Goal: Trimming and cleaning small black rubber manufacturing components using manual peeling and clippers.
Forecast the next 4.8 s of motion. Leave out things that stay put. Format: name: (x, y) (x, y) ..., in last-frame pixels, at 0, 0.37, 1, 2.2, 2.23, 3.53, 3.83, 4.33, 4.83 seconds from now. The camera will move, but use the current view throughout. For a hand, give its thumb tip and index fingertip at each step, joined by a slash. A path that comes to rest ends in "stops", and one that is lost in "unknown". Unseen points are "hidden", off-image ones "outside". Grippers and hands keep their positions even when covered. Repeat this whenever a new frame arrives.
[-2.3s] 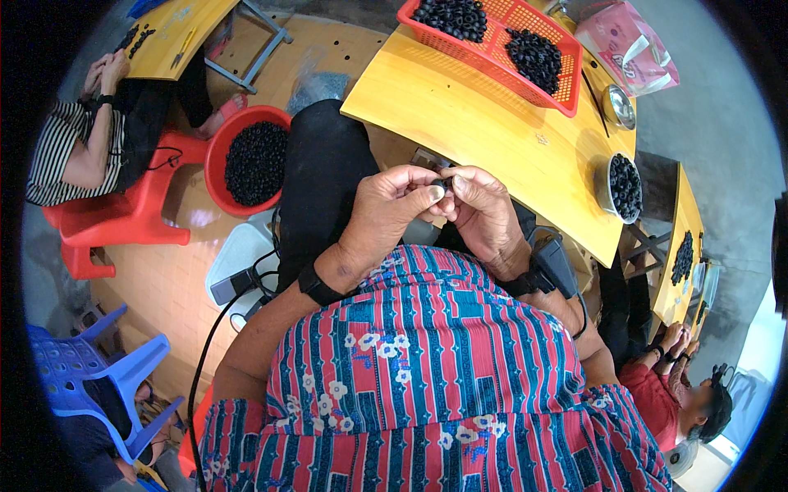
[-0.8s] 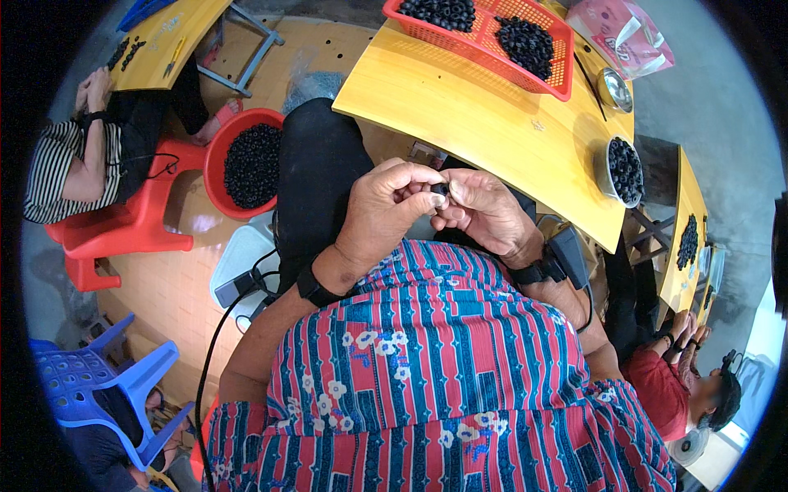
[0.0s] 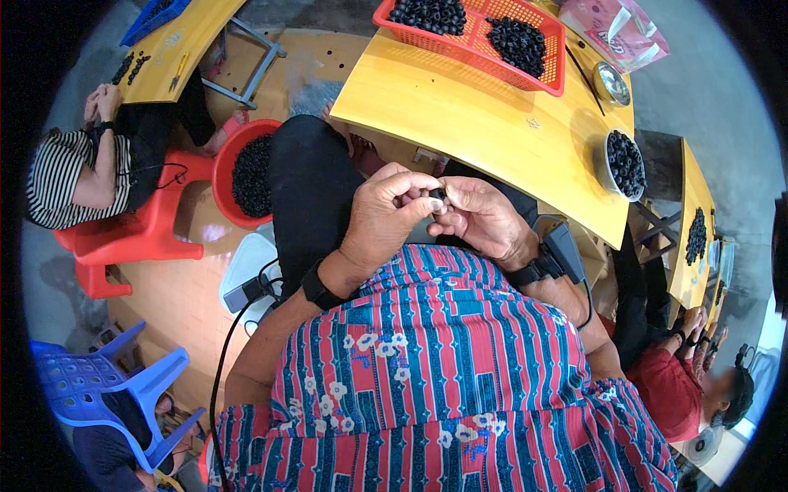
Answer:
left hand: (433, 203)/(435, 188) (435, 209)/(439, 188) (434, 211)/(441, 189) (440, 213)/(448, 190) (440, 214)/(448, 191) (433, 197)/(440, 177) (435, 201)/(439, 182) (437, 191)/(442, 165) (437, 189)/(444, 173)
right hand: (453, 181)/(436, 198) (451, 192)/(430, 201) (449, 192)/(426, 201) (453, 195)/(429, 204) (453, 196)/(430, 205) (463, 178)/(437, 186) (463, 182)/(440, 192) (450, 176)/(426, 181) (432, 190)/(418, 191)

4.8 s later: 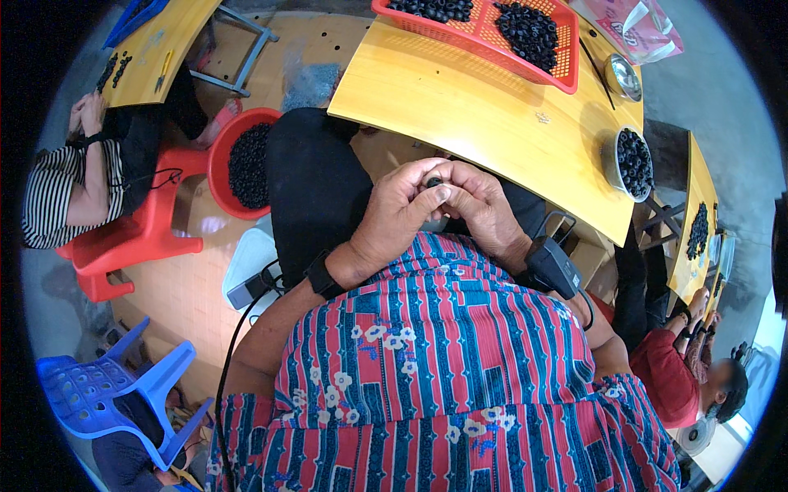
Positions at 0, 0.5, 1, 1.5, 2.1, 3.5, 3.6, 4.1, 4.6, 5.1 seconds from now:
small black rubber component: (433, 182) (442, 173) (446, 173) (440, 171) (434, 182) (492, 173) (485, 172) (475, 173) (460, 171) (440, 138)
left hand: (445, 188)/(452, 169) (439, 182)/(445, 162) (434, 179)/(446, 164) (434, 180)/(446, 164) (428, 186)/(439, 176) (459, 187)/(466, 158) (458, 186)/(466, 159) (456, 181)/(463, 164) (456, 178)/(462, 169) (407, 127)/(409, 108)
right hand: (439, 189)/(426, 188) (463, 166)/(435, 172) (468, 165)/(442, 174) (451, 169)/(431, 177) (430, 185)/(419, 184) (511, 169)/(483, 174) (503, 169)/(477, 178) (492, 160)/(470, 177) (476, 157)/(463, 184) (450, 138)/(444, 152)

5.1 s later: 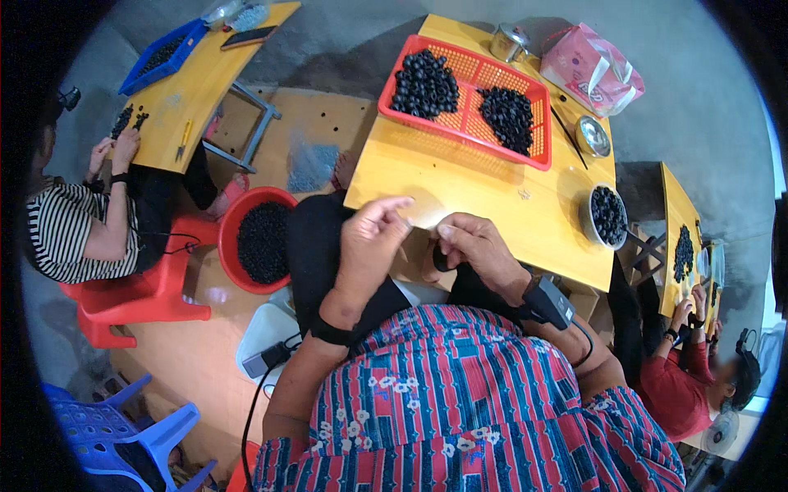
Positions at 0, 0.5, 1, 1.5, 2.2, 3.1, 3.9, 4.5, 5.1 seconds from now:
small black rubber component: (436, 230) (478, 202) (487, 208) (485, 207) (484, 203) (476, 196) (473, 195) (452, 232) (459, 249)
yellow-handled clippers: (183, 143) (183, 143) (183, 143) (181, 138) (288, 119) (472, 241) (530, 212) (498, 243) (491, 272)
left hand: (407, 221)/(408, 202) (233, 154)/(207, 149) (206, 156)/(182, 139) (191, 156)/(183, 140) (268, 140)/(264, 122) (456, 242)/(462, 217) (462, 201)/(477, 186) (444, 236)/(451, 222) (444, 249)/(461, 239)
right hand: (444, 227)/(439, 240) (485, 206)/(478, 211) (495, 213)/(490, 216) (494, 213)/(487, 216) (483, 210)/(476, 210) (483, 249)/(485, 224) (527, 225)/(517, 217) (491, 251)/(478, 247) (487, 277)/(488, 294)

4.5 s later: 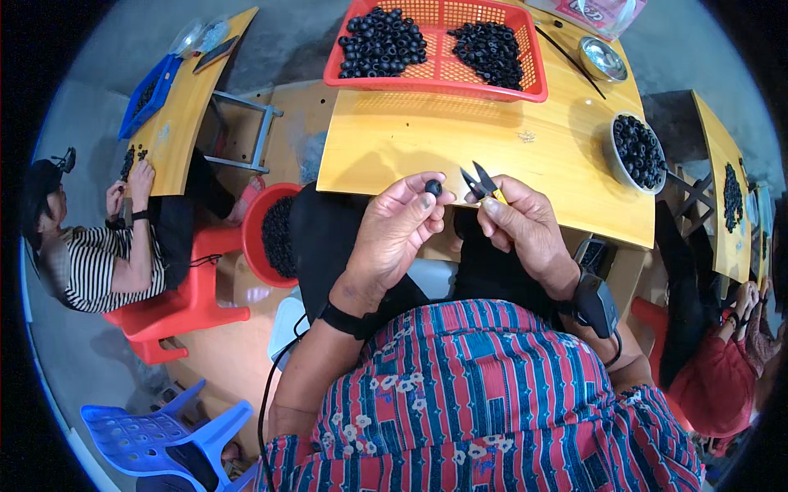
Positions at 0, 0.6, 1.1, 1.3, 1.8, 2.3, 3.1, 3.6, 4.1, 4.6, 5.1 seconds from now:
small black rubber component: (433, 188) (440, 207) (453, 217) (453, 216) (451, 217) (449, 222) (443, 219) (445, 221) (439, 230) (437, 231) (431, 229)
yellow-handled clippers: (490, 193) (481, 233) (495, 240) (494, 241) (488, 243) (485, 244) (476, 246) (474, 250) (469, 252) stops
left hand: (427, 195)/(437, 177) (425, 210)/(447, 195) (443, 223)/(456, 202) (446, 225)/(455, 203) (445, 224)/(456, 205) (438, 224)/(452, 208) (442, 227)/(450, 208) (438, 227)/(452, 209) (440, 235)/(447, 220) (439, 234)/(442, 218) (431, 232)/(438, 214)
right hand: (488, 203)/(473, 202) (483, 237)/(488, 257) (490, 241)/(497, 264) (489, 243)/(492, 261) (483, 245)/(474, 251) (483, 246)/(474, 250) (476, 244)/(464, 245) (476, 246)/(463, 248) (470, 255)/(460, 252) (468, 254)/(461, 258) (470, 251)/(465, 258)

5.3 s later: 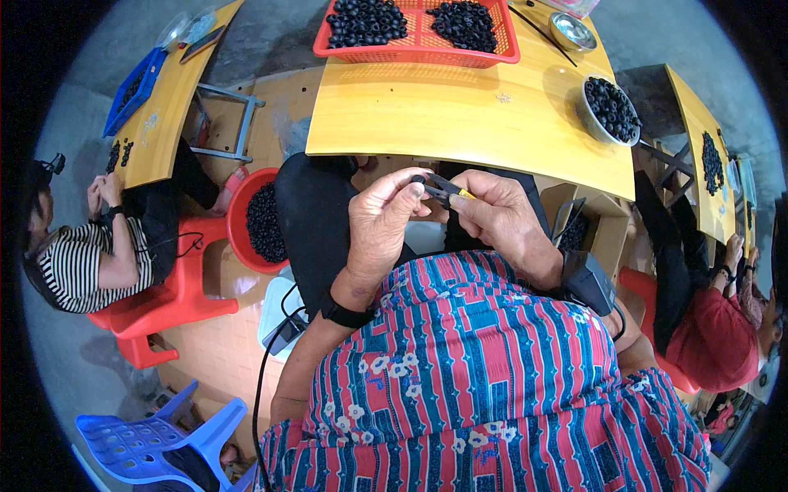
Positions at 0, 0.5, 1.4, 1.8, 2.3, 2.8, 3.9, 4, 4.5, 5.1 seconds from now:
left hand: (419, 185)/(424, 172) (418, 184)/(427, 174) (413, 185)/(420, 170) (419, 193)/(425, 181) (429, 195)/(426, 183) (433, 197)/(430, 184) (424, 192)/(420, 177) stops
right hand: (454, 203)/(450, 210) (450, 199)/(440, 203) (460, 203)/(454, 206) (468, 201)/(460, 195) (478, 196)/(465, 183) (479, 193)/(464, 181) (462, 198)/(457, 205) (462, 199)/(458, 211) (465, 196)/(458, 204) (463, 197)/(453, 203)

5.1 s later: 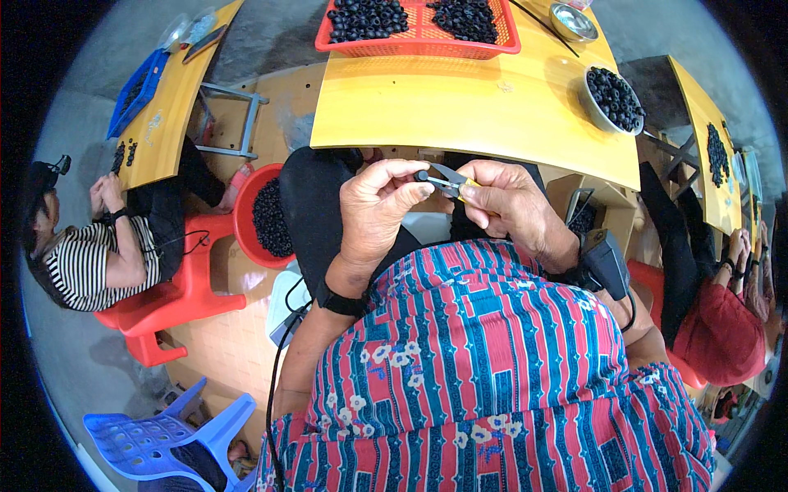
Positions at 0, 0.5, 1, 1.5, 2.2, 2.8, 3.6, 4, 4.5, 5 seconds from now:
small black rubber component: (421, 176) (421, 173) (416, 174) (418, 174) (417, 176) (420, 180) (425, 185) (426, 195) (424, 196) (427, 187)
left hand: (427, 188)/(422, 166) (428, 179)/(423, 165) (420, 173)/(425, 173) (403, 164)/(429, 183) (414, 175)/(425, 182) (404, 170)/(431, 188) (406, 161)/(429, 194) (412, 166)/(422, 207) (407, 170)/(424, 208) (406, 170)/(429, 200)
right hand: (465, 190)/(455, 196) (459, 192)/(449, 197) (459, 191)/(446, 197) (453, 193)/(442, 200) (455, 192)/(442, 202) (449, 199)/(438, 203) (455, 194)/(445, 207) (457, 203)/(450, 212) (458, 201)/(454, 209) (449, 194)/(457, 214)

